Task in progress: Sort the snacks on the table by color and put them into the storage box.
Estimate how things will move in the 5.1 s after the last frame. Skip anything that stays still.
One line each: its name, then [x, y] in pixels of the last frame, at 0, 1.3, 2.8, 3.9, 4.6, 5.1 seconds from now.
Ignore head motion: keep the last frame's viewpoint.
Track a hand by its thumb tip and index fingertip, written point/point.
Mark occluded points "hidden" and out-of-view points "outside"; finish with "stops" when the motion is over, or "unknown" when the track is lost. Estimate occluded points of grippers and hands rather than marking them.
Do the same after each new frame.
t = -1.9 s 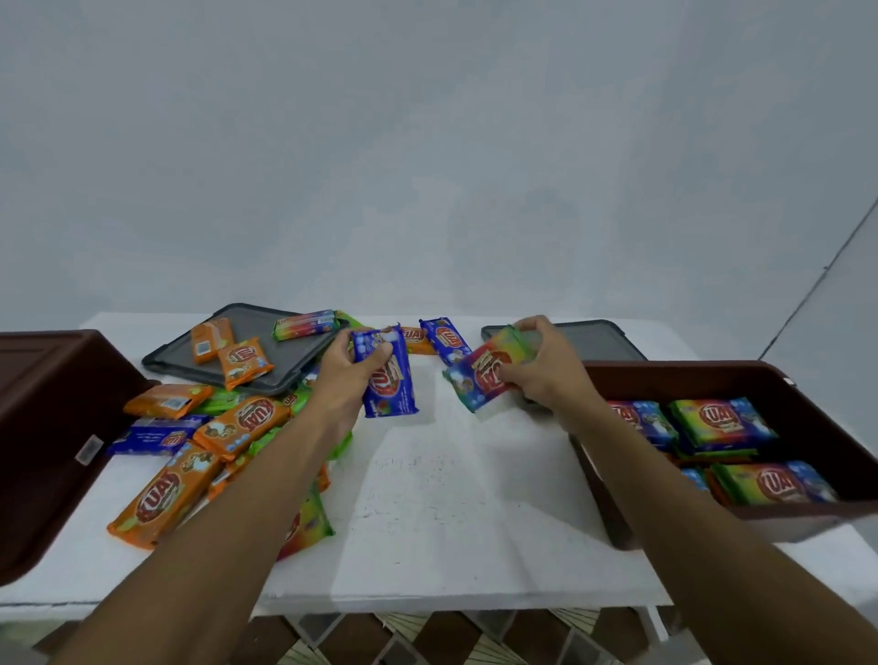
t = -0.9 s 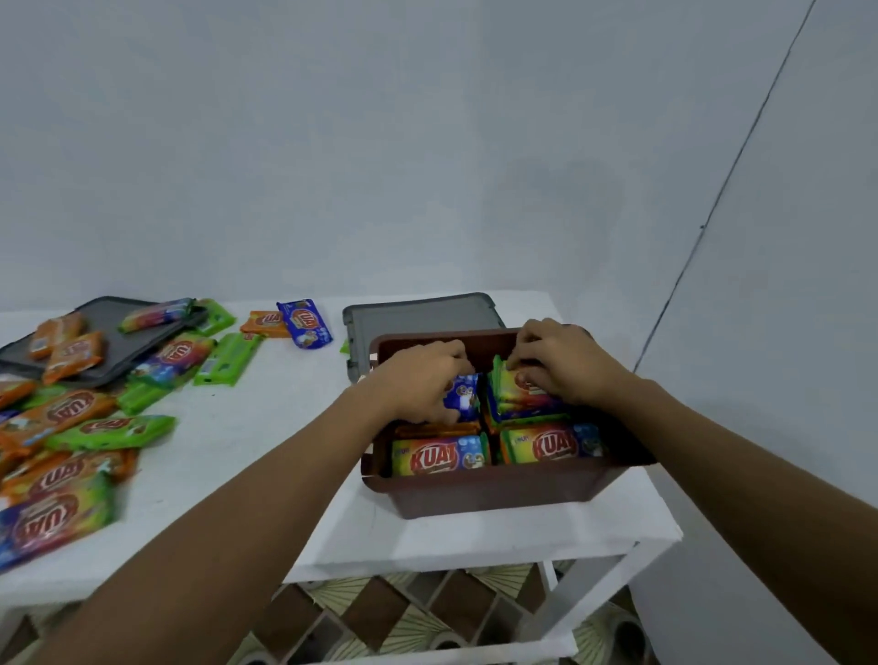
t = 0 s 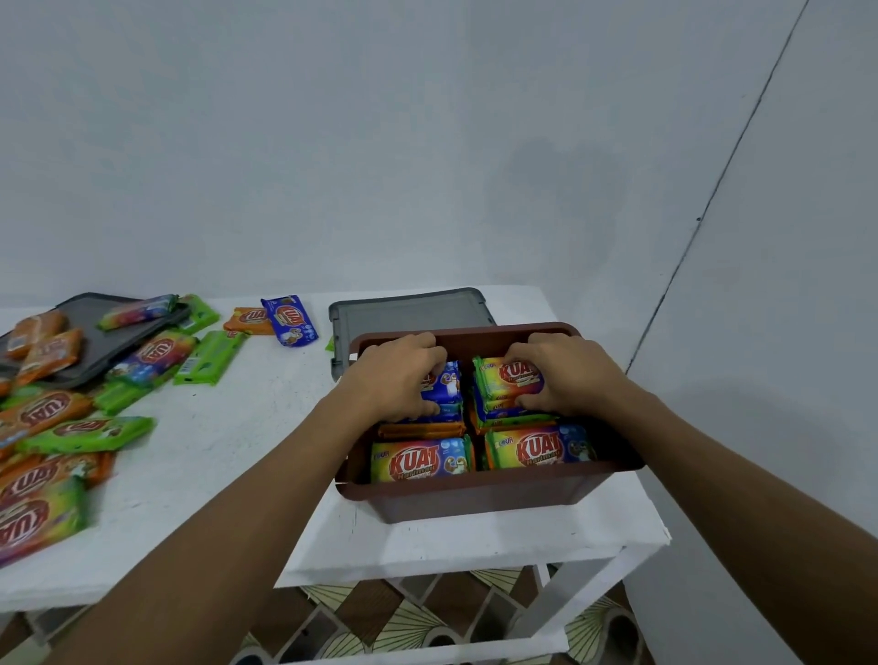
green snack packet: [210, 357] [210, 357] [193, 360] [435, 450] [420, 486] [411, 495]
blue snack packet: [289, 319] [281, 317] [283, 323] [534, 441] [539, 479] [544, 488]
left hand: [440, 406]/[437, 372] [224, 393]/[223, 373] [190, 355]/[183, 311] [441, 450]/[444, 427] [451, 497]/[438, 469] [453, 509]/[447, 477]
right hand: [508, 399]/[500, 354] [273, 338]/[278, 323] [243, 345]/[271, 313] [521, 433]/[516, 420] [525, 460]/[515, 446] [519, 466]/[508, 457]

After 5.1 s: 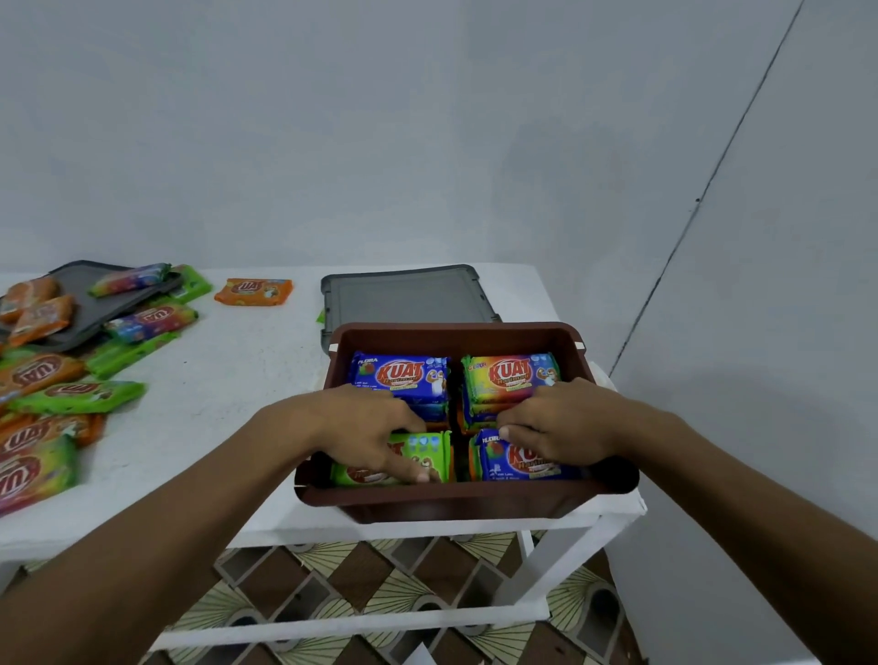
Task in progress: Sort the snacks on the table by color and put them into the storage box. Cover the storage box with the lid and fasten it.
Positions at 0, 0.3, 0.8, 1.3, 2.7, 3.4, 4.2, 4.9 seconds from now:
gray box lid: [407, 302] [407, 302] [407, 302] [407, 302] [407, 302] [407, 302] [411, 307] [432, 209]
left hand: [431, 472]/[429, 444] [427, 472]/[443, 440] [439, 449]/[414, 450] [415, 412]/[429, 357] [422, 405]/[412, 360] [426, 394]/[405, 361] [364, 280]/[332, 288] [259, 177]/[321, 197]
right hand: [499, 433]/[490, 426] [501, 431]/[485, 422] [482, 434]/[481, 440] [467, 413]/[452, 406] [509, 406]/[494, 374] [498, 399]/[521, 378] [457, 284]/[474, 277] [573, 190]/[535, 226]

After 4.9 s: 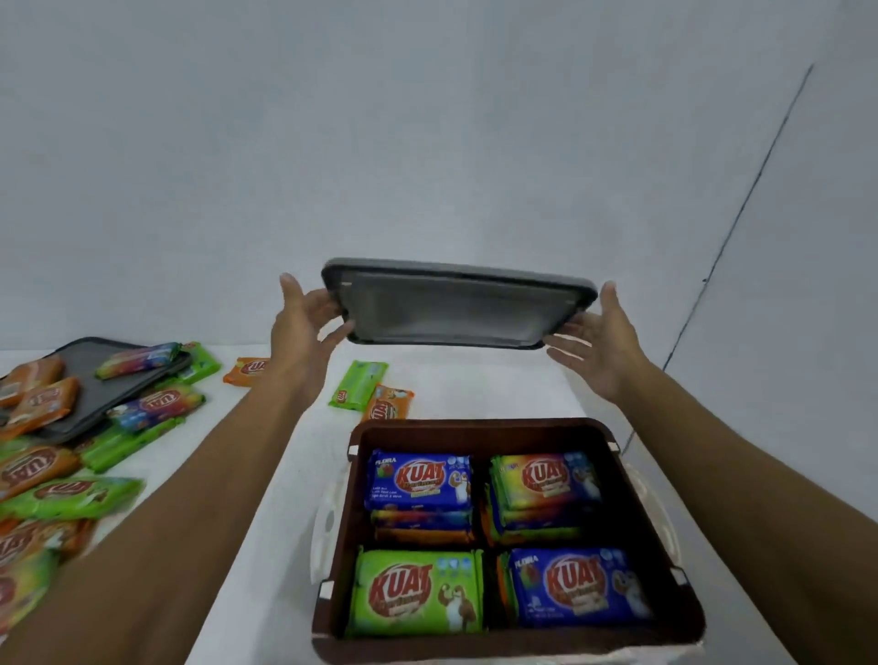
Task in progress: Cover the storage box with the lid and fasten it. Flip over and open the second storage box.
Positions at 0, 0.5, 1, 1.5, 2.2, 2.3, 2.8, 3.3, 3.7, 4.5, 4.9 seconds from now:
gray box lid: [457, 303] [494, 471] [497, 510] [486, 447] [478, 443] [477, 443] [484, 442] [504, 446] [496, 436] stops
brown storage box: [497, 542] [497, 542] [498, 620] [486, 544] [486, 549] [486, 549] [486, 549] [493, 544] [453, 474] stops
green snack packet: [358, 385] [358, 385] [358, 385] [358, 385] [358, 385] [358, 385] [358, 385] [358, 385] [358, 385] [180, 425] [174, 423]
rainbow snack packet: [21, 590] [21, 590] [21, 590] [21, 590] [21, 590] [21, 590] [21, 590] [21, 590] [21, 590] [21, 590] outside
green snack packet: [69, 495] [69, 495] [69, 495] [69, 495] [69, 495] [69, 495] [69, 495] [69, 495] [69, 495] [69, 495] [42, 500]
left hand: [287, 277]/[346, 293] [394, 417]/[366, 364] [399, 469]/[352, 422] [404, 436]/[354, 405] [364, 418]/[375, 413] [363, 418]/[368, 404] [366, 420]/[353, 405] [326, 442]/[323, 410] [181, 449]/[197, 430] outside/[47, 472] [22, 522]/[29, 460]
right hand: [597, 287]/[558, 318] [589, 405]/[600, 400] [592, 454]/[603, 436] [568, 423]/[606, 405] [560, 446]/[592, 412] [559, 444]/[584, 409] [599, 427]/[609, 431] [413, 451]/[424, 407] [201, 394]/[224, 363] [127, 486]/[173, 453] outside

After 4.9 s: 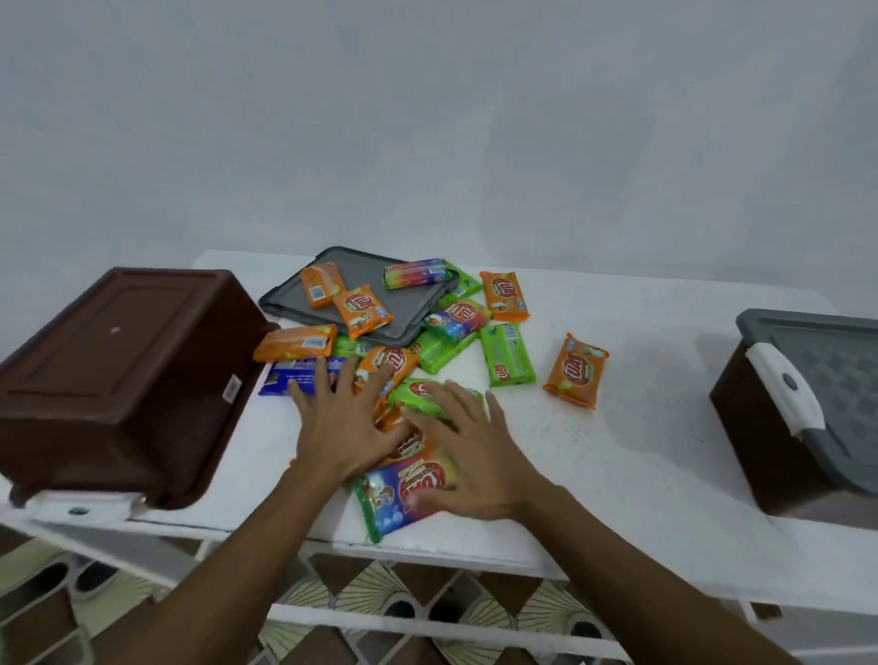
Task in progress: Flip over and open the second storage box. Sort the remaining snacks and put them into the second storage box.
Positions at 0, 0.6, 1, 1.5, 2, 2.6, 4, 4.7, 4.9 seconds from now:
brown storage box: [130, 384] [130, 384] [130, 384] [130, 384] [191, 387] [210, 393] [168, 394] [141, 389] [141, 389]
rainbow snack packet: [407, 491] [525, 417] [556, 426] stops
green snack packet: [432, 398] [554, 383] [571, 385] stops
orange snack packet: hidden [385, 440] [376, 430] [392, 425] stops
orange snack packet: [402, 439] [402, 439] [428, 447] [446, 414] [467, 426] stops
orange snack packet: [384, 370] [442, 369] stops
blue snack packet: [299, 377] [357, 381] [374, 367] stops
left hand: [413, 414]/[388, 359] [398, 465]/[383, 389] [369, 462]/[369, 391] [294, 394]/[308, 326] [112, 358]/[122, 310] [121, 336]/[101, 281] [46, 338]/[65, 311] [263, 375]/[286, 332] [379, 427]/[405, 382]
right hand: [407, 491]/[409, 404] [501, 428]/[544, 388] [404, 462]/[420, 399] [418, 391]/[440, 359] [67, 448]/[137, 360] [256, 395]/[255, 437] [259, 391]/[265, 386] [427, 481]/[455, 416] [492, 475]/[488, 403]

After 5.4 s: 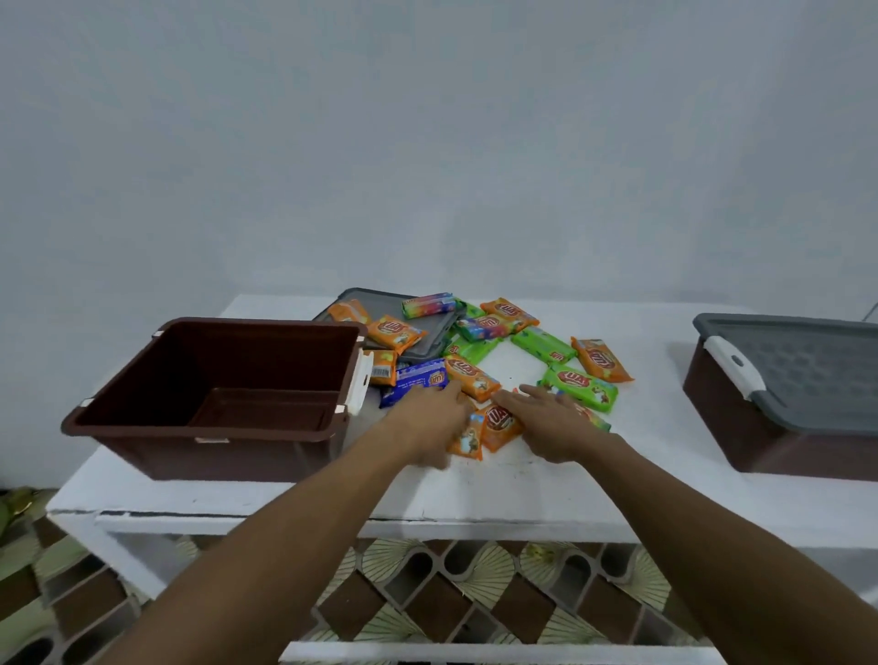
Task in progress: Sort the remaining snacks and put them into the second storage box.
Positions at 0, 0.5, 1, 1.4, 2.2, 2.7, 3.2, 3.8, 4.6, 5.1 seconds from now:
orange snack packet: [460, 433] [354, 340] [239, 391] [234, 399] [227, 396] [235, 391] [235, 391] [235, 391] [235, 391] [267, 403]
orange snack packet: [501, 421] [486, 410] [294, 383] [304, 410] [310, 401] stops
orange snack packet: [348, 313] [348, 313] [348, 313] [348, 313] [348, 313] [345, 315] [365, 312] [271, 273] [208, 433] [209, 437]
orange snack packet: [394, 333] [394, 333] [394, 333] [394, 333] [394, 333] [386, 331] [416, 319] [350, 275] [284, 435] [291, 442]
left hand: [449, 457]/[465, 410] [345, 365]/[356, 309] [212, 404]/[239, 370] [232, 375]/[259, 358] [228, 379]/[238, 376] [318, 297]/[340, 289] [361, 308]/[362, 307] [270, 262]/[280, 269] [206, 424]/[228, 429] [227, 410]/[244, 406]
right hand: [531, 426]/[496, 389] [501, 430]/[488, 398] [288, 394]/[299, 364] [299, 411]/[297, 389] [303, 389]/[311, 381] [380, 325]/[396, 311] [402, 333]/[421, 305] [341, 258]/[343, 263] [304, 425]/[290, 424] [291, 363]/[279, 369]

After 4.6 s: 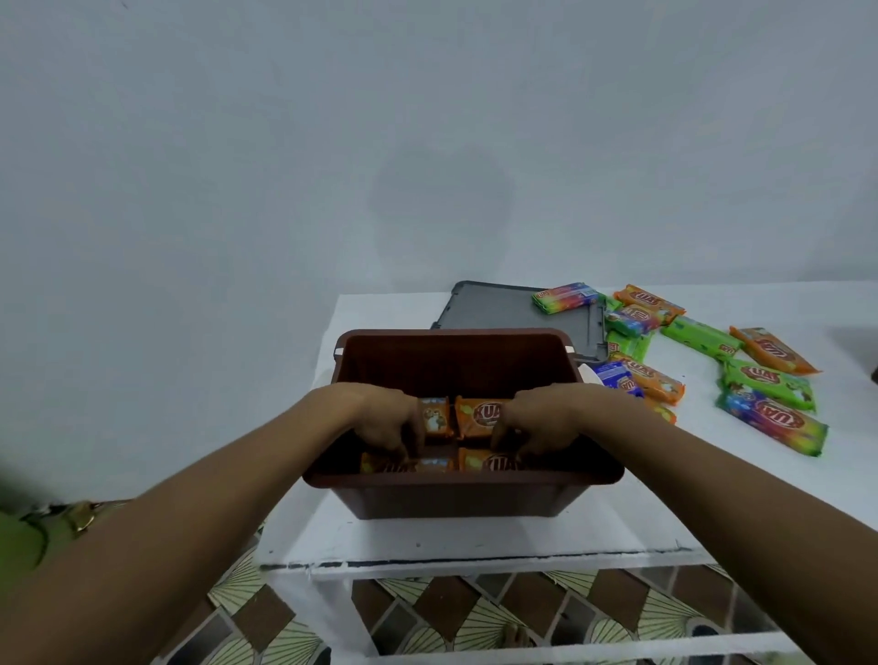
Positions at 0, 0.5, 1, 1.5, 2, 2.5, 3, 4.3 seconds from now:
orange snack packet: [428, 418] [428, 419] [436, 437] [436, 437] [436, 437] [436, 437] [436, 437] hidden
rainbow snack packet: [565, 296] [565, 296] [565, 296] [576, 297] [567, 275] [507, 280] [428, 380] [380, 404]
rainbow snack packet: [634, 319] [634, 319] [634, 319] [632, 320] [635, 314] [613, 275] [508, 373] [517, 408]
left hand: [406, 454]/[422, 456] [429, 437]/[438, 429] [572, 331]/[569, 326] [591, 308]/[578, 280] [582, 253]/[586, 269] [551, 279]/[533, 263] [431, 408]/[444, 360] [619, 364]/[609, 350]
right hand: [519, 450]/[489, 447] [511, 382]/[497, 389] [668, 361]/[660, 361] [661, 311]/[647, 298] [642, 315]/[646, 302] [629, 280]/[608, 267] [496, 398]/[487, 351] [676, 410]/[656, 380]

